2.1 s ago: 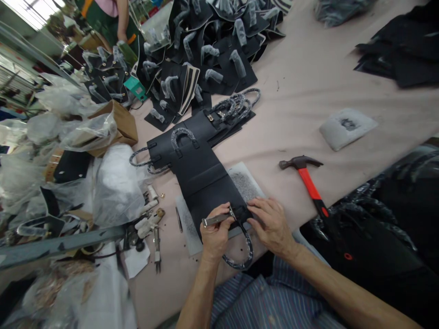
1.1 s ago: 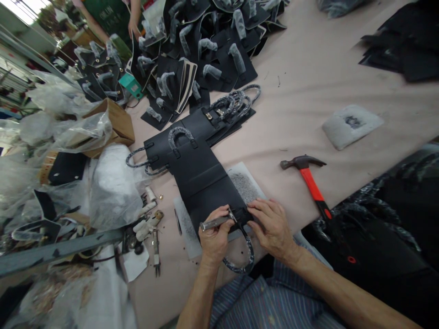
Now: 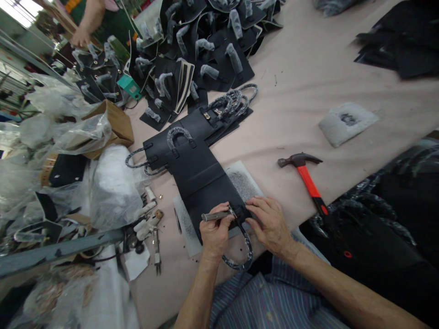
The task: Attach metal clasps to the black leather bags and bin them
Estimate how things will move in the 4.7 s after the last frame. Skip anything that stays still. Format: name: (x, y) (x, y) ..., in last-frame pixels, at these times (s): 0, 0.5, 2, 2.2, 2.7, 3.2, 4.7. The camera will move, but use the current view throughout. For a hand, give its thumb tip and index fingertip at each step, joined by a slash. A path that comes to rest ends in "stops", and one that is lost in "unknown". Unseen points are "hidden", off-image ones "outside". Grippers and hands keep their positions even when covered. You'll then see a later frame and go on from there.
black leather bag panel with wrapped handles: (201, 181) (201, 181) (204, 195) stops
two-pronged metal punch: (216, 216) (205, 210) (208, 206) (209, 205) (210, 205) (207, 206) (207, 207)
left hand: (231, 214)/(228, 210) (220, 210)/(219, 205) (220, 204)/(220, 207) (221, 201)/(220, 206) (220, 202)/(220, 206) (217, 206)/(219, 208) (220, 212)/(219, 209)
right hand: (250, 217)/(245, 209) (257, 225)/(252, 215) (239, 236)/(234, 230) (239, 236)/(232, 228) (239, 233)/(232, 228) (238, 232)/(236, 231) (240, 238)/(241, 238)

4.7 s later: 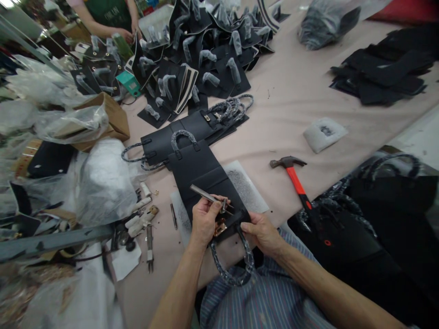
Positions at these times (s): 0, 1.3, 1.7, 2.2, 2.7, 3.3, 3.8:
two-pronged metal punch: (209, 197) (208, 201) (208, 201) (212, 200) (216, 203) (221, 199) (227, 205)
left hand: (222, 201)/(220, 200) (219, 205)/(219, 203) (221, 205)/(220, 204) (225, 207)/(225, 204) (229, 210)/(231, 206) (231, 206)/(233, 202) (235, 210)/(237, 206)
right hand: (239, 226)/(240, 228) (234, 220)/(230, 219) (234, 220)/(229, 218) (239, 230)/(232, 222) (242, 228)/(241, 227) (241, 222)/(239, 221) (245, 227)/(241, 214)

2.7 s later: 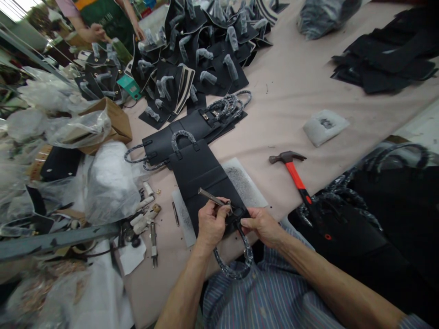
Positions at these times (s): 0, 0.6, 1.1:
two-pronged metal punch: (214, 199) (219, 196) (225, 201)
right hand: (240, 223)/(240, 223) (238, 218)/(237, 216) (243, 222)/(239, 210)

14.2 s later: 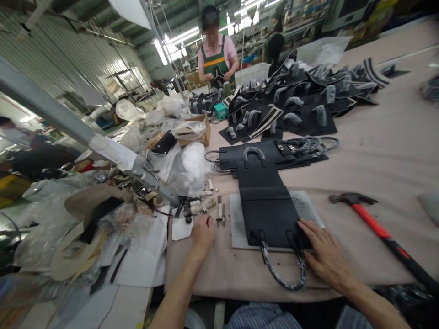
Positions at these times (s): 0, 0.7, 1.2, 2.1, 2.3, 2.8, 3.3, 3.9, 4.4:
two-pronged metal punch: (219, 210) (219, 210) (222, 200) (215, 210) stops
long two-pronged metal punch: hidden hidden hidden (202, 224) (203, 223) (211, 221) (257, 215) (261, 221) (264, 224)
left hand: (210, 219)/(212, 218) (224, 211)/(222, 214) (228, 208)/(228, 209) (202, 219)/(201, 221) (205, 230)/(200, 228) (216, 224)/(210, 223) (265, 221)/(256, 215) (267, 227)/(262, 223) (269, 230)/(269, 226)

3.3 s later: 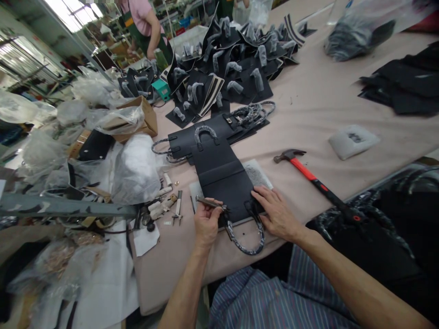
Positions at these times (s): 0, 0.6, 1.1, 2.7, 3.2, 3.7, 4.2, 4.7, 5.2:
long two-pronged metal punch: (210, 204) (215, 209) (219, 211) (229, 209) (229, 209) (230, 212) (230, 210) (230, 208) (225, 211)
red and black claw hammer: (311, 177) (311, 177) (311, 177) hidden (290, 208) (305, 207) (311, 192) (302, 181) (302, 181)
left hand: (221, 206)/(213, 201) (224, 210)/(220, 207) (227, 212)/(227, 209) (231, 214)/(234, 209) (230, 214)/(234, 210) (230, 214)/(234, 210) (233, 214)/(235, 209) (234, 212)/(235, 207) (230, 212)/(231, 208)

